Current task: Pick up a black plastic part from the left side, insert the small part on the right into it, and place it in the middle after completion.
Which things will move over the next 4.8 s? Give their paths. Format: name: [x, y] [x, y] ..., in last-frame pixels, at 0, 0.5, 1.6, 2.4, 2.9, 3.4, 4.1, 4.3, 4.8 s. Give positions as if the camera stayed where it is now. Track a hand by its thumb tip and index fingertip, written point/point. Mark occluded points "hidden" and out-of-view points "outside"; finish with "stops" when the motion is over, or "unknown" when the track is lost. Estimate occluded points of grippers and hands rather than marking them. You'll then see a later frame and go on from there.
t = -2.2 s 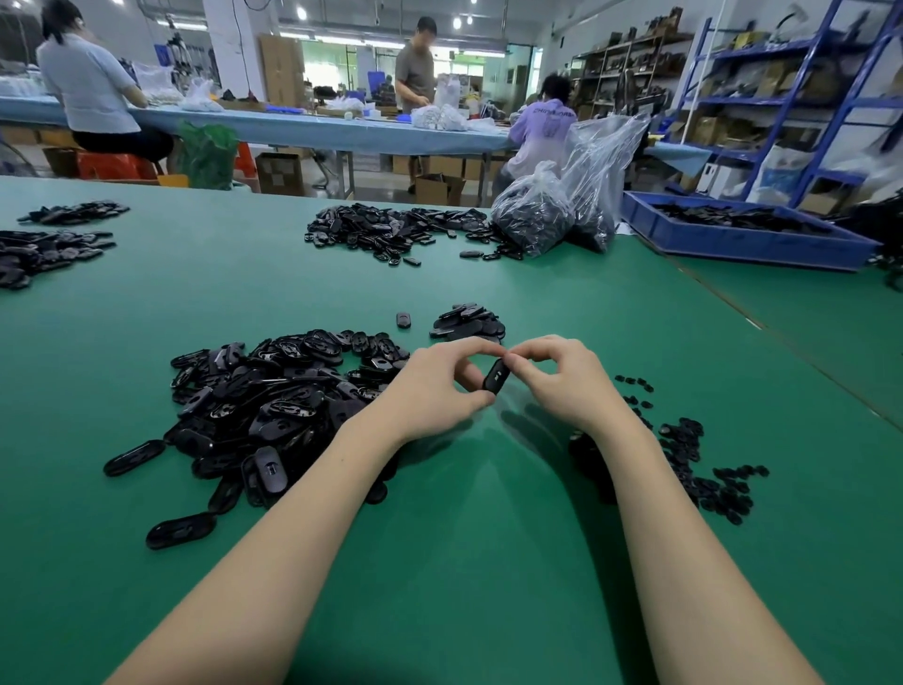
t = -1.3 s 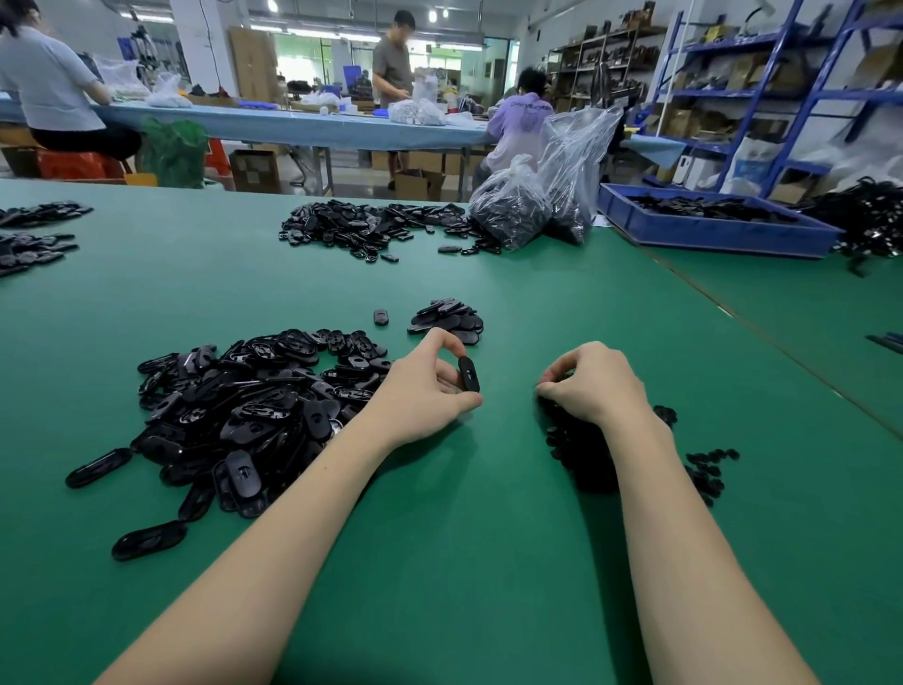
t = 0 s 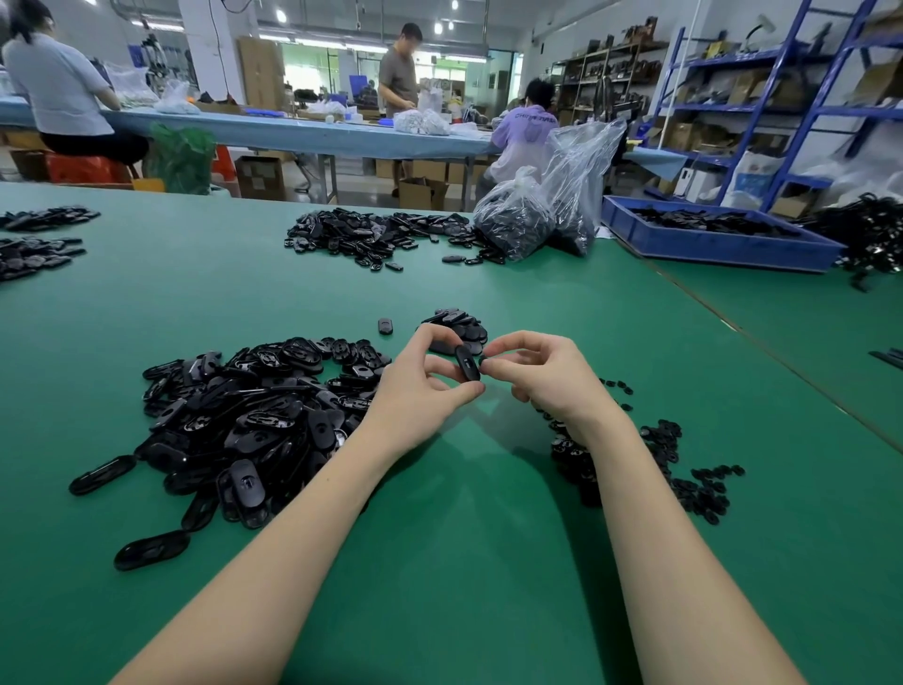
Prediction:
black oval plastic shell: [467, 363] [463, 363] [472, 360] [469, 375] [465, 372] [456, 367] [456, 320] [455, 316] hidden
left hand: [484, 385]/[462, 349] [476, 384]/[462, 346] [472, 370]/[460, 351] [458, 378]/[468, 368] [464, 386]/[461, 372] [458, 381]/[458, 365] [457, 321]/[451, 316] [457, 314]/[452, 307] [383, 342]/[410, 338]
right hand: [485, 364]/[485, 358] [472, 366]/[476, 362] [477, 361]/[482, 361] [473, 374]/[474, 373] [472, 379]/[482, 380] [467, 375]/[475, 376] [506, 349]/[487, 371] [502, 350]/[485, 372] [490, 355]/[477, 378]

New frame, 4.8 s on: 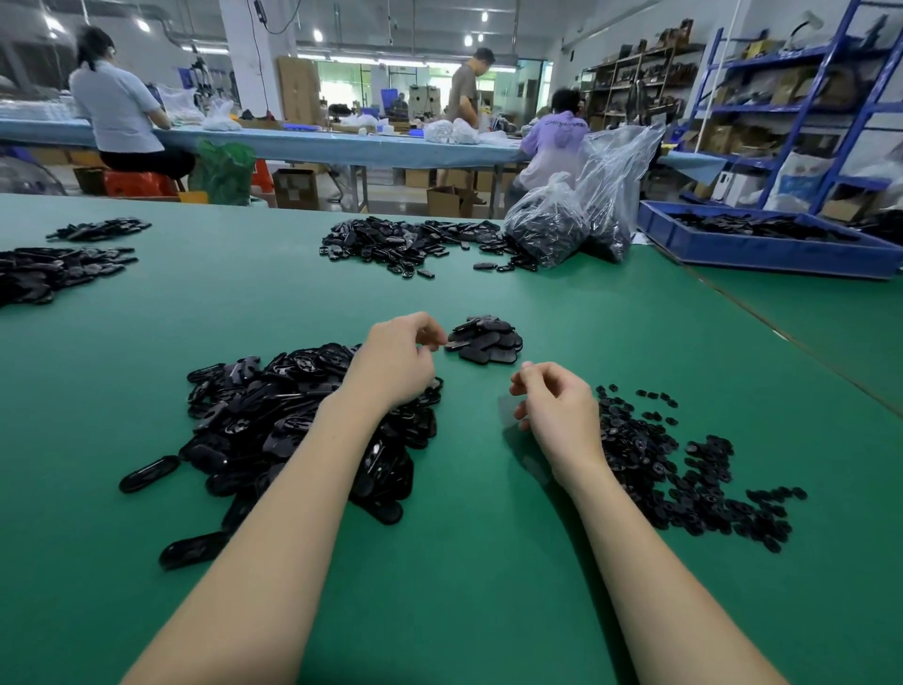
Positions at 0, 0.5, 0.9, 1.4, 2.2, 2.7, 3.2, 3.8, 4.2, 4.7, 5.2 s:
black oval plastic shell: hidden hidden hidden [411, 357] [524, 383] [527, 389] [514, 381] [512, 375] stops
left hand: [418, 349]/[445, 344] [398, 369]/[410, 355] [417, 370]/[415, 353] [415, 342]/[418, 344] [513, 392]/[517, 371] [519, 403]/[516, 382] [507, 390]/[503, 373] [510, 388]/[508, 368] [510, 388]/[509, 364] [513, 384]/[513, 361] [501, 384]/[513, 365]
right hand: [527, 364]/[513, 387] [489, 381]/[491, 391] [489, 383]/[492, 394] [490, 382]/[491, 393] [568, 377]/[559, 388] [579, 420]/[578, 417] [533, 375]/[533, 374] [525, 381]/[524, 372] [527, 381]/[527, 373] [523, 379]/[529, 378] [514, 375]/[528, 369]

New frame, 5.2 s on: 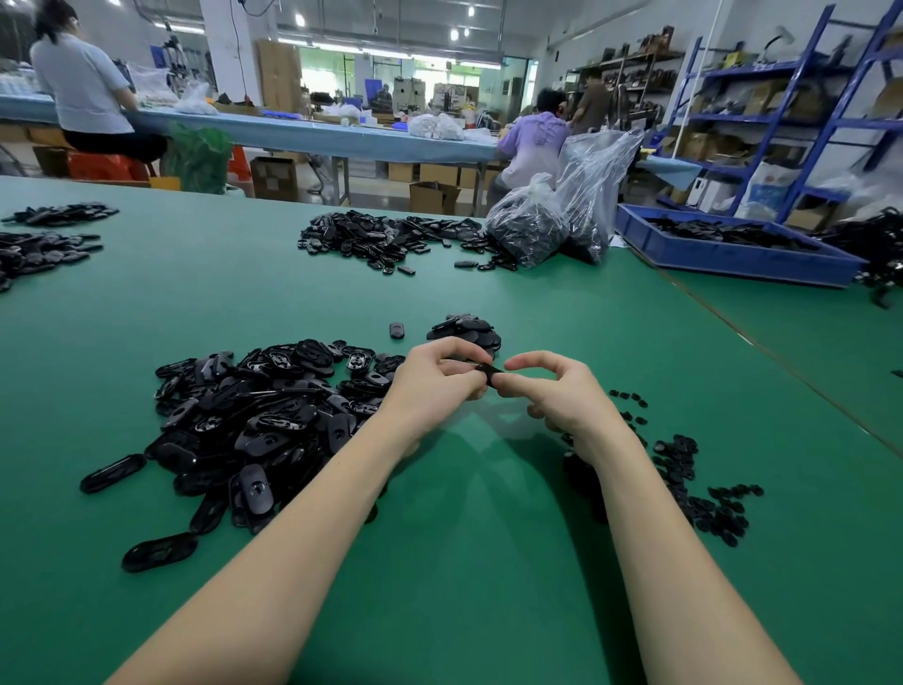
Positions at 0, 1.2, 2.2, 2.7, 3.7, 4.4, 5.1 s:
black oval plastic shell: [488, 371] [482, 372] [471, 379] [465, 319] hidden hidden hidden
black oval plastic shell: hidden hidden hidden hidden hidden [398, 382] [459, 370]
left hand: [478, 384]/[490, 365] [482, 386]/[479, 371] [465, 389]/[467, 373] [466, 314]/[462, 318] [390, 361]/[413, 366] [400, 383]/[411, 365] [460, 376]/[462, 358]
right hand: [491, 375]/[505, 369] [488, 381]/[502, 387] [491, 368]/[490, 373] [492, 370]/[486, 380] [478, 379]/[472, 390] [472, 388]/[469, 398] [485, 372]/[481, 379]

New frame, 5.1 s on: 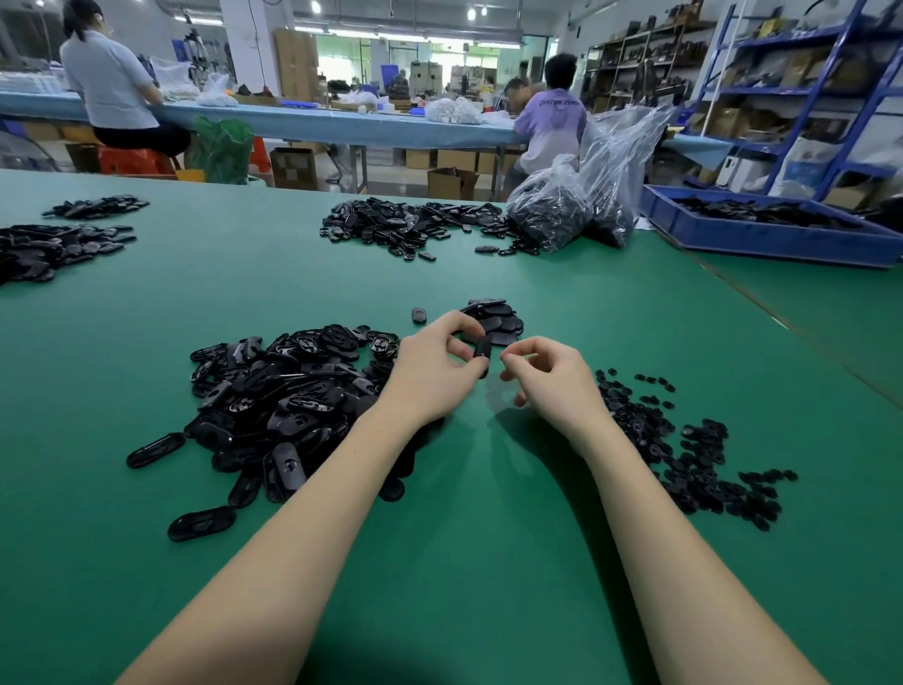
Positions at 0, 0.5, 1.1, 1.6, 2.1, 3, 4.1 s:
black oval plastic shell: [483, 353] [530, 386] [521, 379] [503, 358] stops
left hand: [484, 359]/[486, 341] [515, 381]/[523, 369] [511, 376]/[510, 365] [494, 360]/[488, 345] [493, 358]/[487, 343] [501, 359]/[503, 341] [495, 367]/[493, 352]
right hand: [508, 355]/[504, 362] [588, 397]/[593, 397] [564, 387]/[569, 389] [521, 358]/[520, 351] [522, 353]/[526, 348] [513, 360]/[516, 360] [503, 358]/[514, 364]

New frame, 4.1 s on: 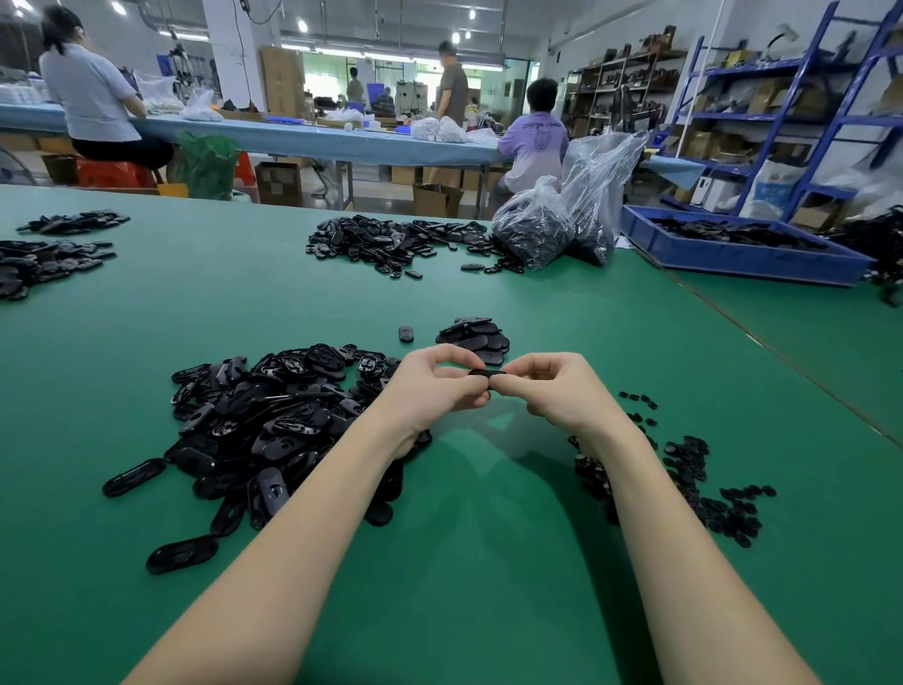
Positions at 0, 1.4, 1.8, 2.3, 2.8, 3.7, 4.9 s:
black oval plastic shell: [487, 373] [474, 391] [476, 384] [493, 352] stops
black oval plastic shell: hidden hidden hidden hidden hidden [420, 388] [494, 400]
left hand: [483, 387]/[480, 372] [470, 399]/[476, 391] [468, 390]/[473, 376] [487, 349]/[479, 333] [492, 375]/[486, 354] [431, 381]/[424, 369] [487, 413]/[494, 386]
right hand: [491, 378]/[501, 384] [478, 399]/[490, 403] [498, 374]/[499, 379] [502, 376]/[498, 395] [498, 379]/[497, 396] [486, 392]/[489, 402] [562, 386]/[554, 387]

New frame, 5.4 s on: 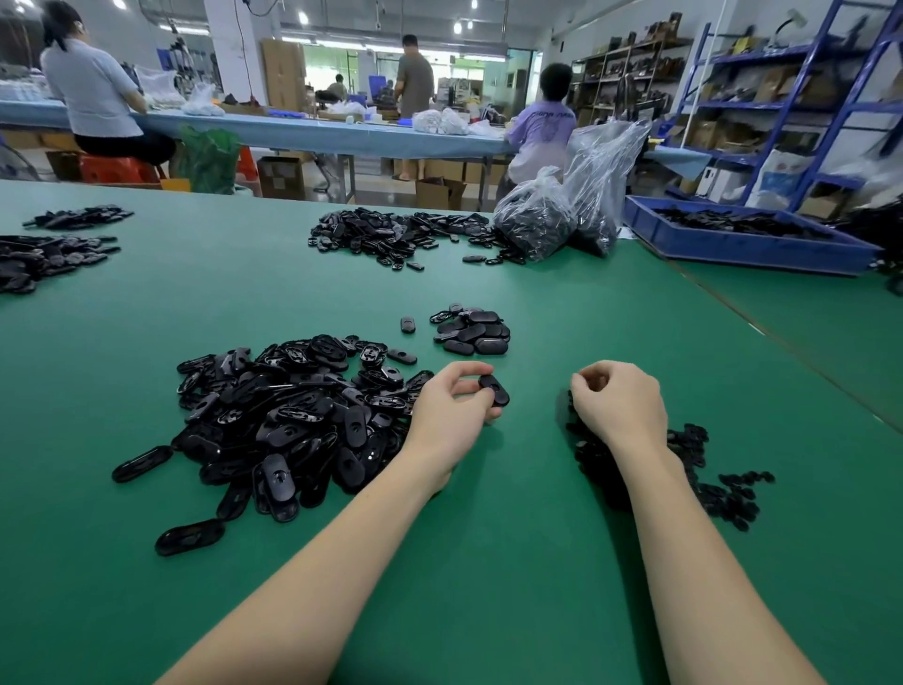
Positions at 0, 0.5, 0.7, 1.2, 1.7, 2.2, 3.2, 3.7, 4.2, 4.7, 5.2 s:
small black plastic insert: hidden hidden hidden hidden hidden [545, 376] [509, 364] [515, 366] [508, 369] hidden hidden
right hand: [582, 375]/[574, 379] [557, 373]/[547, 391] [562, 362]/[545, 374] [545, 384]/[543, 389] [550, 381]/[548, 385] [549, 367]/[546, 370] [510, 368]/[512, 363] [516, 367]/[524, 362] [510, 376]/[511, 373] [504, 378]/[506, 376] [497, 388]/[511, 387]

